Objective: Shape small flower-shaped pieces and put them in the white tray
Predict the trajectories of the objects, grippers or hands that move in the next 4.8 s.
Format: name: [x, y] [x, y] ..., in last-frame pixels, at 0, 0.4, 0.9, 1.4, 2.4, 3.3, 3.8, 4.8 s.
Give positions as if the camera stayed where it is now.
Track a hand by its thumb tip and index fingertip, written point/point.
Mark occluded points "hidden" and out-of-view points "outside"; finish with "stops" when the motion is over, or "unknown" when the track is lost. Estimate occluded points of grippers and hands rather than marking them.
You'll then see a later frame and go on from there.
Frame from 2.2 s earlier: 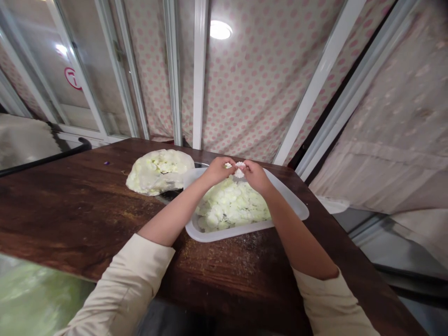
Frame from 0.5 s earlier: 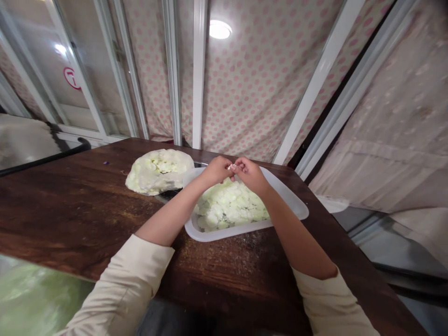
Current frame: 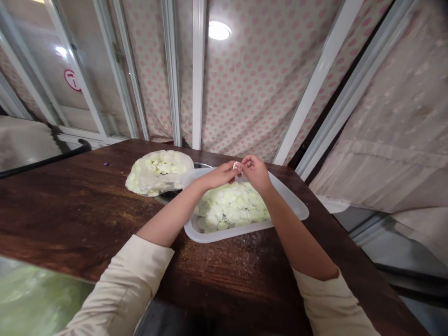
left hand: [243, 170]/[241, 176] [242, 168]/[242, 175] [235, 164]/[237, 170] [234, 166]/[233, 169] [233, 166]/[233, 170] [240, 176]/[227, 177] [242, 180]/[230, 178] [238, 175]/[236, 181]
right hand: [235, 163]/[242, 166] [234, 166]/[237, 171] [239, 161]/[243, 166] [241, 162]/[246, 165] [241, 167]/[244, 165] [238, 171]/[240, 169] [238, 168]/[239, 172] [242, 158]/[243, 170]

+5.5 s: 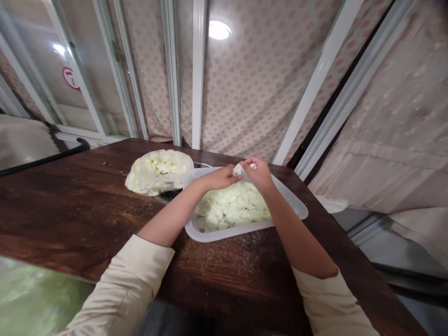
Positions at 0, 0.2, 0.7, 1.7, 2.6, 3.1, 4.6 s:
small white flower-shaped piece: [238, 169] [235, 170] [232, 163] [238, 163] [244, 157] [249, 167] [246, 158]
left hand: [240, 176]/[239, 176] [236, 172]/[238, 178] [237, 168]/[230, 177] [238, 161]/[231, 170] [240, 164]/[226, 172] [227, 157]/[229, 162] [229, 168]/[230, 167]
right hand: [241, 162]/[244, 168] [244, 161]/[251, 161] [236, 164]/[238, 163] [237, 161]/[240, 168] [244, 157]/[248, 169] [249, 158]/[255, 155] [246, 155]/[253, 156]

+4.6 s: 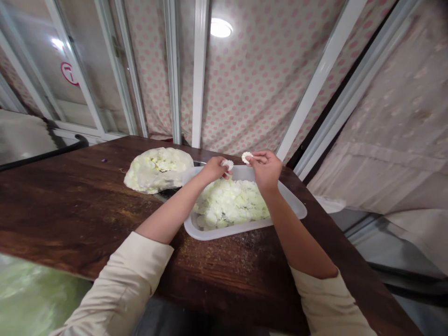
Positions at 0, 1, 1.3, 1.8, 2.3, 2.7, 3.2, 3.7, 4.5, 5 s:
small white flower-shaped piece: [247, 158] [246, 158] [242, 162] [237, 161] [239, 166] [238, 166] [239, 161] [239, 160] [246, 158] [250, 164]
left hand: [230, 168]/[231, 167] [239, 177]/[228, 182] [238, 156]/[239, 169] [240, 164]/[238, 161] [239, 164]/[233, 169] [239, 160]/[232, 168] [241, 156]/[234, 171] [241, 161]/[232, 167] [235, 170]/[229, 168] [234, 160]/[223, 148]
right hand: [247, 155]/[254, 156] [247, 155]/[255, 157] [243, 159]/[252, 161] [239, 163]/[239, 163] [240, 162]/[242, 169] [240, 160]/[243, 170] [241, 156]/[242, 167] [240, 160]/[243, 169] [249, 156]/[256, 168] [249, 166]/[246, 161]

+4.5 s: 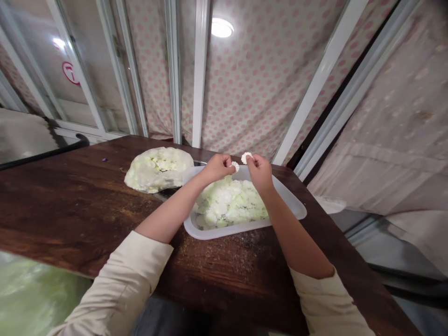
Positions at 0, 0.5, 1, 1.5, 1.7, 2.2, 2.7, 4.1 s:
small white flower-shaped piece: [246, 158] [250, 164] [247, 164] [243, 161] [241, 161] [240, 163] [238, 162] [248, 166]
left hand: [235, 169]/[229, 168] [234, 160]/[223, 148] [239, 162]/[222, 150] [243, 163]/[236, 167] [242, 164]/[235, 169] [238, 161]/[233, 171] [237, 160]/[231, 170] [236, 172]/[234, 175]
right hand: [249, 156]/[256, 167] [249, 166]/[246, 161] [237, 160]/[237, 164] [241, 161]/[243, 166] [241, 161]/[245, 167] [239, 160]/[244, 172] [238, 161]/[243, 171] [247, 162]/[246, 161]

